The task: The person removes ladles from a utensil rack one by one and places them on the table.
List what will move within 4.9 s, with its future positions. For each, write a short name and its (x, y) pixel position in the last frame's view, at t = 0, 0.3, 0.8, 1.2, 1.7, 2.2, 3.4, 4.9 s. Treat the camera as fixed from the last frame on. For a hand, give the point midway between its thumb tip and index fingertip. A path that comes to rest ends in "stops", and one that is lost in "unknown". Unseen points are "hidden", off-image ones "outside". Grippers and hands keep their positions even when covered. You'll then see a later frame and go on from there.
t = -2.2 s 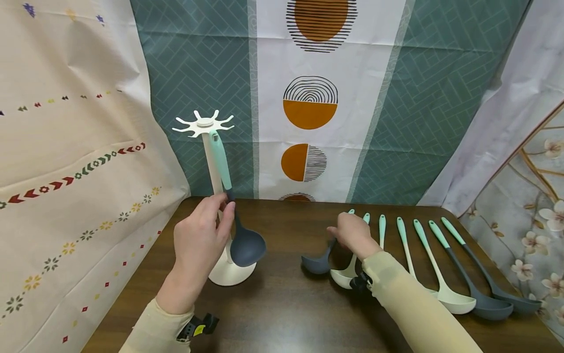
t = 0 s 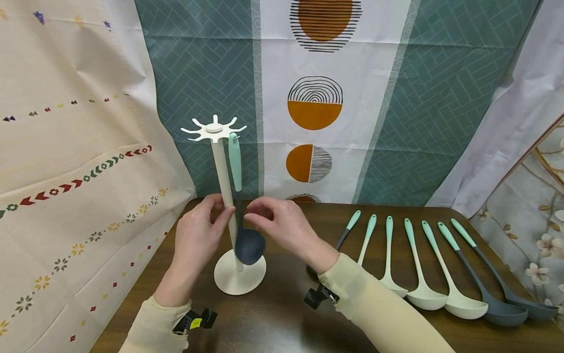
dark gray ladle with mint handle: (240, 201) (247, 201) (243, 201) (246, 201) (246, 202) (248, 199) (270, 200) (291, 207)
right hand: (244, 216) (246, 214) (245, 217) (245, 219) (244, 220) (245, 218) (265, 216) (287, 215)

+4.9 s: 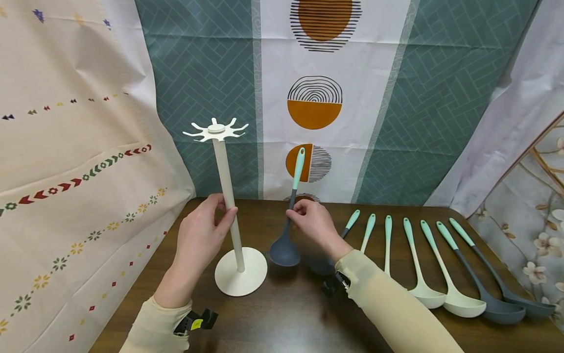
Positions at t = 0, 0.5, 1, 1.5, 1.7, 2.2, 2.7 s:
dark gray ladle with mint handle: (291, 206) (297, 208) (303, 212) (308, 219) (310, 221) (313, 227) hidden
right hand: (287, 215) (293, 216) (298, 220) (303, 228) (306, 230) (308, 234) unknown

